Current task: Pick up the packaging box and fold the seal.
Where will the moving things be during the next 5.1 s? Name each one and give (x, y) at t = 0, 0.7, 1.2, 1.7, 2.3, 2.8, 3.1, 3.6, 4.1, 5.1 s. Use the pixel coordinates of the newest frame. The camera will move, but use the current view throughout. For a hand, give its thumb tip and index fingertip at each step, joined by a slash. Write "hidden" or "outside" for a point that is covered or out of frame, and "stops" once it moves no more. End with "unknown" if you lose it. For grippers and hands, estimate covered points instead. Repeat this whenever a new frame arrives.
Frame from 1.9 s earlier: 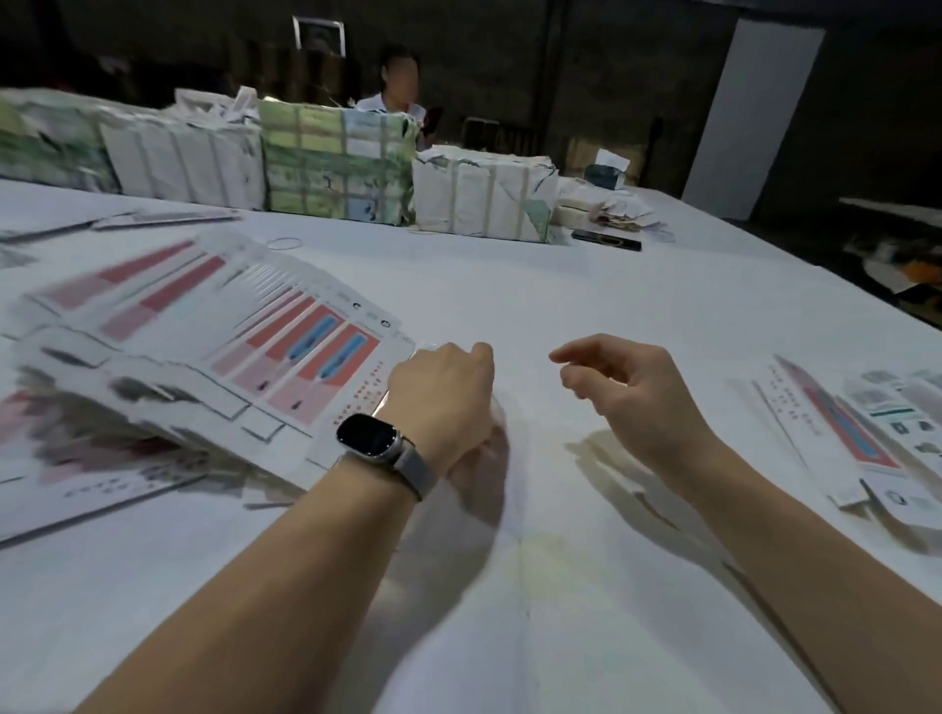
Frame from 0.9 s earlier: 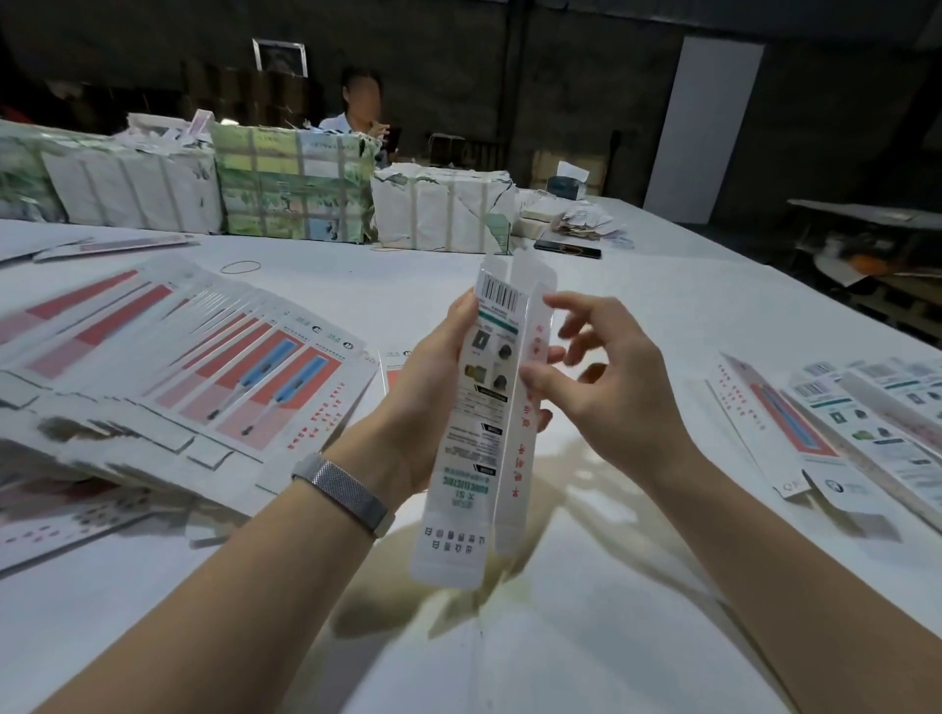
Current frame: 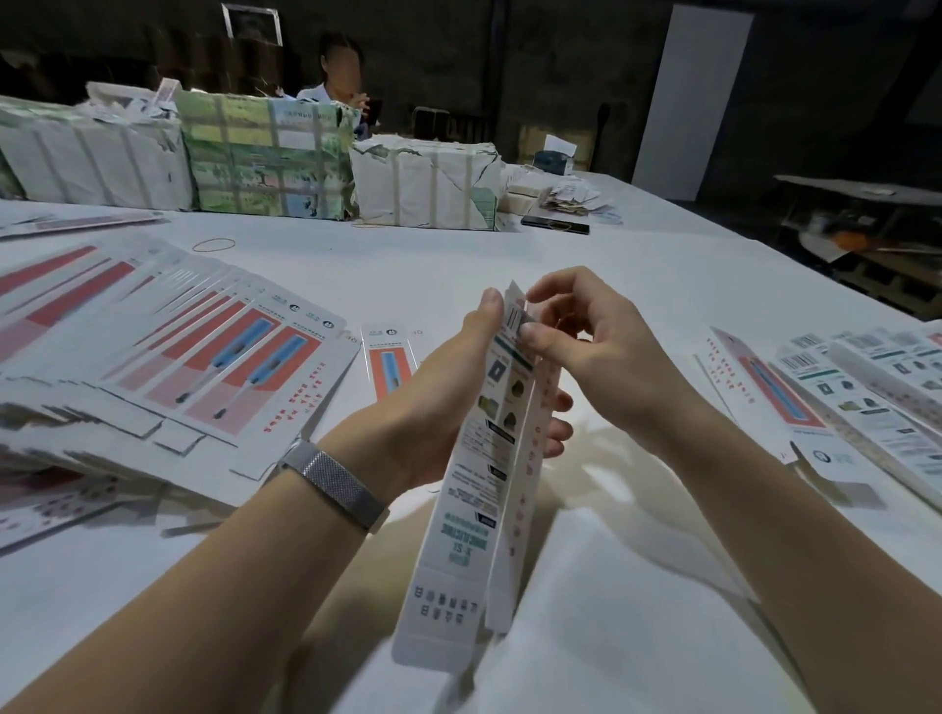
white and red toothbrush box: (486, 471) (513, 439) (512, 435) (516, 433) (518, 444) (524, 453) (527, 458) (535, 466) (551, 470) (525, 472)
left hand: (498, 288)/(563, 361) (499, 272)/(479, 260) (496, 270)/(485, 258) (499, 270)/(497, 278) (508, 271)/(508, 284) (516, 278)/(523, 289) (521, 280)/(535, 289) (532, 282)/(537, 282) (551, 301)/(542, 272) (529, 284)/(530, 283)
right hand: (518, 323)/(525, 303) (559, 290)/(545, 269) (549, 293)/(551, 237) (549, 291)/(537, 253) (557, 303)/(542, 281) (562, 308)/(562, 274) (567, 288)/(548, 279) (557, 289)/(552, 287) (566, 280)/(557, 283) (578, 255)/(544, 287)

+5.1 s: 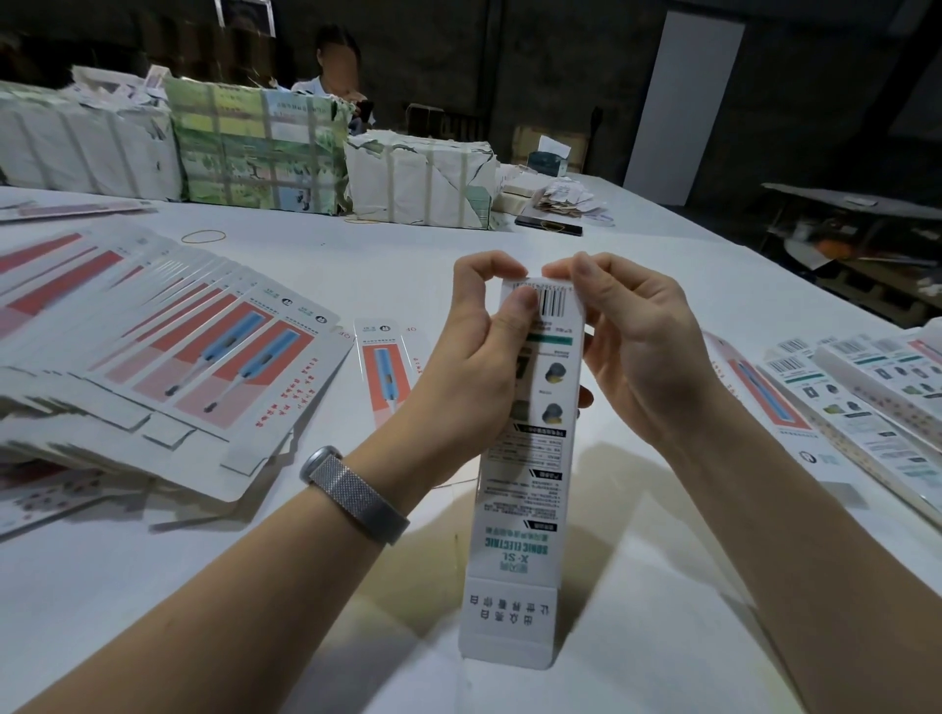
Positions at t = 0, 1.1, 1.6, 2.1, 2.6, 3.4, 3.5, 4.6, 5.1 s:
white and red toothbrush box: (525, 468) (821, 386) (901, 424) (854, 418) stops
white and red toothbrush box: (387, 375) (387, 375) (406, 358) (414, 384) (439, 345) (460, 375) (467, 376) (498, 419) (510, 410)
left hand: (527, 283)/(528, 281) (489, 370)/(472, 338) (471, 395)/(436, 373) (463, 397)/(451, 363) (472, 310)/(470, 236) (459, 268)/(505, 234) (459, 278)/(514, 255) (509, 282)/(552, 305) (494, 274)/(496, 222)
right hand: (577, 254)/(543, 286) (741, 316)/(747, 282) (834, 364)/(839, 350) (516, 342)/(510, 344) (533, 292)/(526, 274) (514, 302)/(541, 232) (509, 307)/(538, 222) (559, 256)/(600, 257) (561, 249)/(598, 214)

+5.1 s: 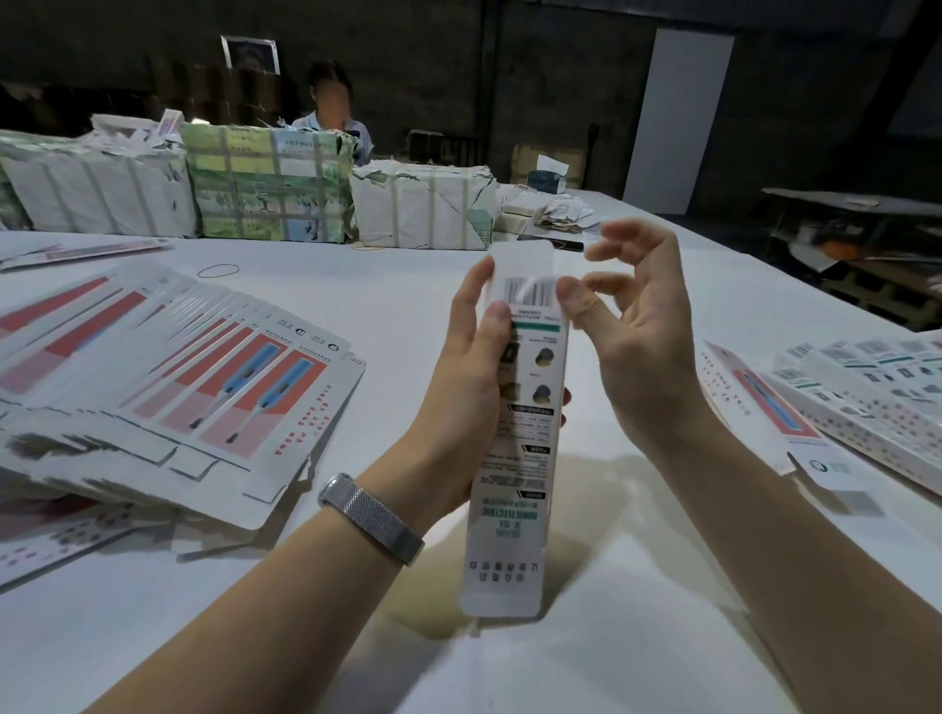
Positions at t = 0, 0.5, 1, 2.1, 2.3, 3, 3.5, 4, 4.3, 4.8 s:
white and red toothbrush box: (518, 439) (525, 449) (512, 451) (513, 464) (520, 468) (525, 470) (530, 473) (536, 474) (521, 470) (537, 426)
left hand: (498, 302)/(499, 252) (491, 306)/(508, 295) (491, 305)/(514, 292) (504, 307)/(521, 291) (521, 315)/(538, 304) (540, 324)/(545, 279) (544, 322)/(552, 276) (547, 325)/(550, 264) (523, 310)/(534, 285) (492, 280)/(498, 245)
right hand: (562, 276)/(595, 241) (551, 294)/(550, 259) (548, 299)/(553, 282) (557, 308)/(564, 257) (565, 284)/(572, 275) (560, 301)/(546, 289) (570, 293)/(551, 294) (576, 289)/(552, 296) (586, 264)/(533, 289) (588, 256)/(531, 241)

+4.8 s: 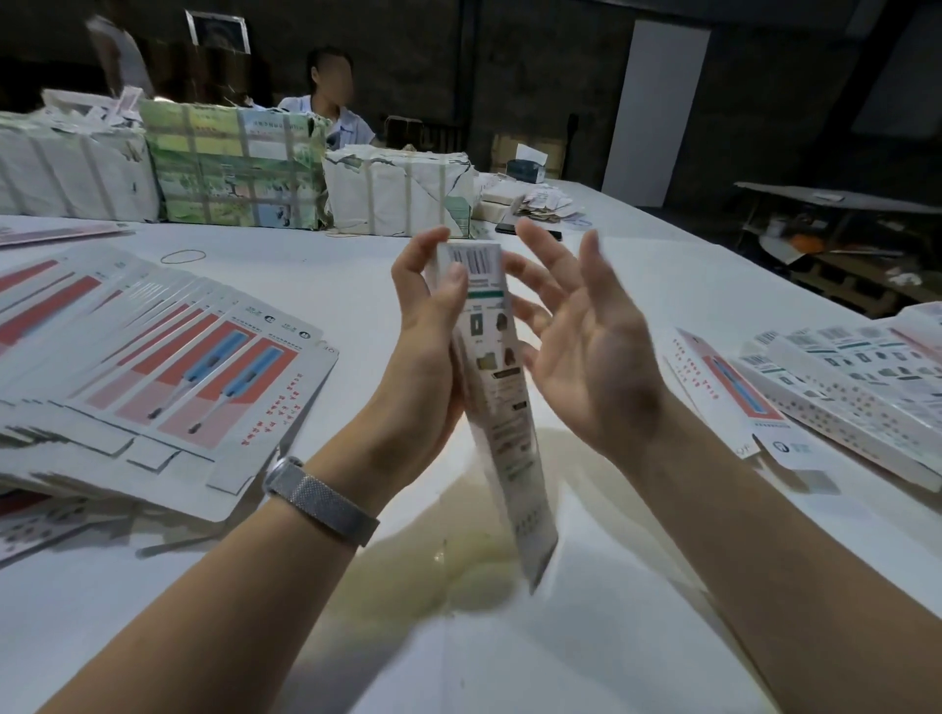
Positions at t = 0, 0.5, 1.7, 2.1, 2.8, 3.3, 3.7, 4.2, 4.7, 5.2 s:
white and red toothbrush box: (500, 405) (734, 343) (830, 402) stops
white and red toothbrush box: (240, 390) (240, 390) (216, 382) (307, 402) (470, 407) (465, 442) (474, 453) (494, 458) (486, 444) (491, 456)
white and red toothbrush box: hidden hidden (182, 370) (251, 394) (355, 384) stops
left hand: (464, 264)/(469, 228) (471, 286)/(495, 248) (332, 390)/(326, 351) (372, 372)/(370, 352) (466, 348)/(497, 279) (450, 307)/(509, 327) (485, 310)/(524, 307) (497, 311)/(504, 268) (457, 299)/(480, 279) (474, 304)/(493, 290)
right hand: (560, 240)/(504, 224) (643, 308)/(658, 241) (449, 324)/(428, 348) (478, 323)/(454, 342) (501, 324)/(518, 258) (500, 310)/(507, 265) (510, 301)/(538, 288) (532, 294)/(568, 277) (529, 299)/(538, 242) (536, 318)/(527, 282)

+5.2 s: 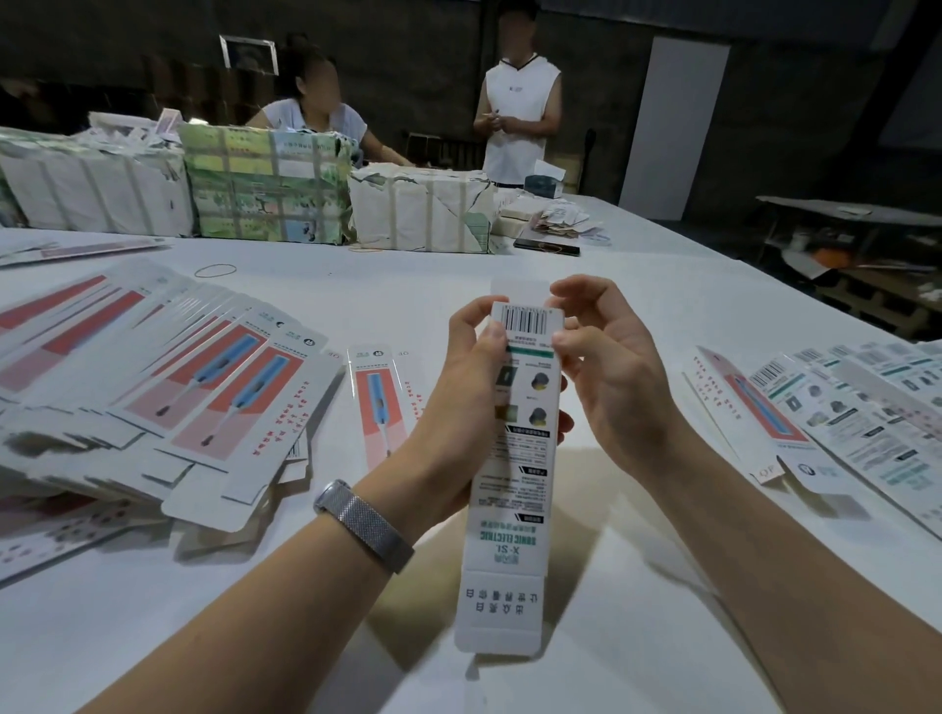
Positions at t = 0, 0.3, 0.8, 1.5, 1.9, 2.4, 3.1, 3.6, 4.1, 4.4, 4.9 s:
white and red toothbrush box: (515, 471) (522, 474) (520, 481) (534, 489) (539, 489) (539, 490) (543, 436) (769, 361) (873, 438) (859, 438) (859, 438)
white and red toothbrush box: (381, 403) (381, 403) (381, 403) (381, 403) (381, 403) (381, 403) (381, 403) (381, 403) (381, 403) (391, 399) (423, 431)
left hand: (497, 321)/(516, 307) (516, 327)/(533, 308) (507, 326)/(513, 290) (530, 332)/(540, 294) (543, 334)/(551, 272) (538, 335)/(543, 275) (500, 298)/(507, 257) (494, 304)/(495, 258) (492, 352)/(504, 333) (470, 419)/(438, 376) (474, 420)/(458, 364)
right hand: (558, 336)/(550, 300) (564, 310)/(585, 273) (555, 322)/(559, 298) (556, 324)/(537, 319) (572, 307)/(546, 316) (574, 299)/(548, 311) (574, 280)/(524, 262) (700, 318)/(708, 261) (846, 365)/(844, 343) (590, 357)/(584, 359) (507, 368)/(491, 368)

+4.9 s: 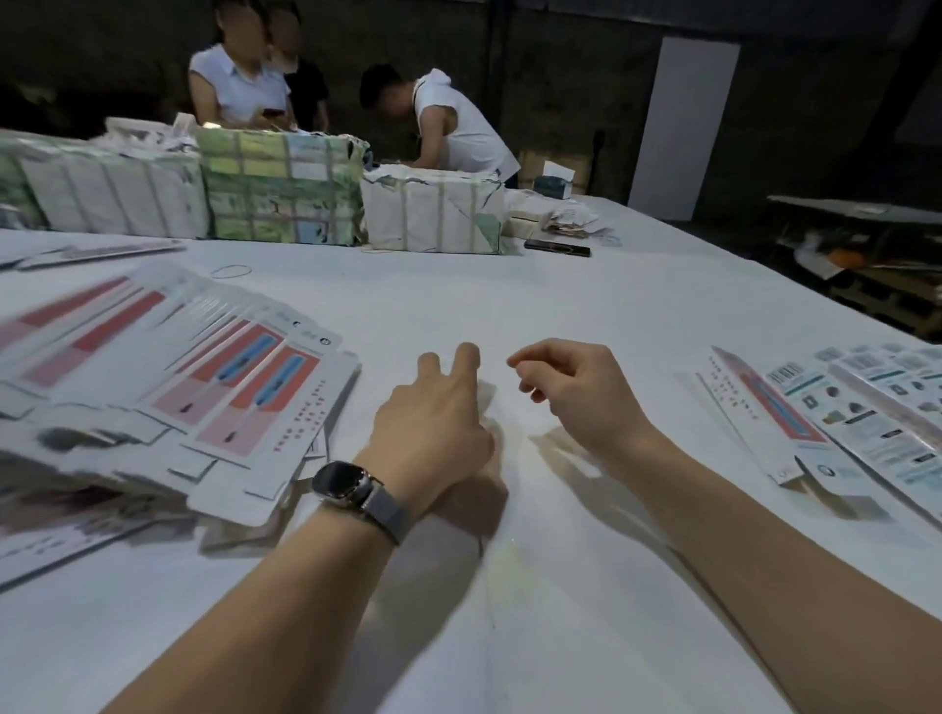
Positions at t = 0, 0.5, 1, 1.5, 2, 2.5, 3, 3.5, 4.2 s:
white and red toothbrush box: (442, 427) (502, 386) (513, 426) (509, 454) (532, 478) (547, 459) (540, 458) (550, 468) (556, 485)
left hand: (488, 419)/(473, 363) (489, 367)/(522, 281) (499, 305)/(581, 336) (519, 321)/(563, 318) (559, 358)/(580, 331) (519, 320)/(527, 271) (512, 322)/(530, 294) (524, 328)/(543, 307) (547, 332)/(562, 315)
right hand: (521, 367)/(506, 367) (578, 299)/(586, 269) (545, 333)/(548, 277) (540, 333)/(548, 307) (573, 333)/(610, 316) (568, 307)/(603, 259) (557, 312)/(589, 255) (564, 331)/(594, 266) (589, 294)/(589, 293)

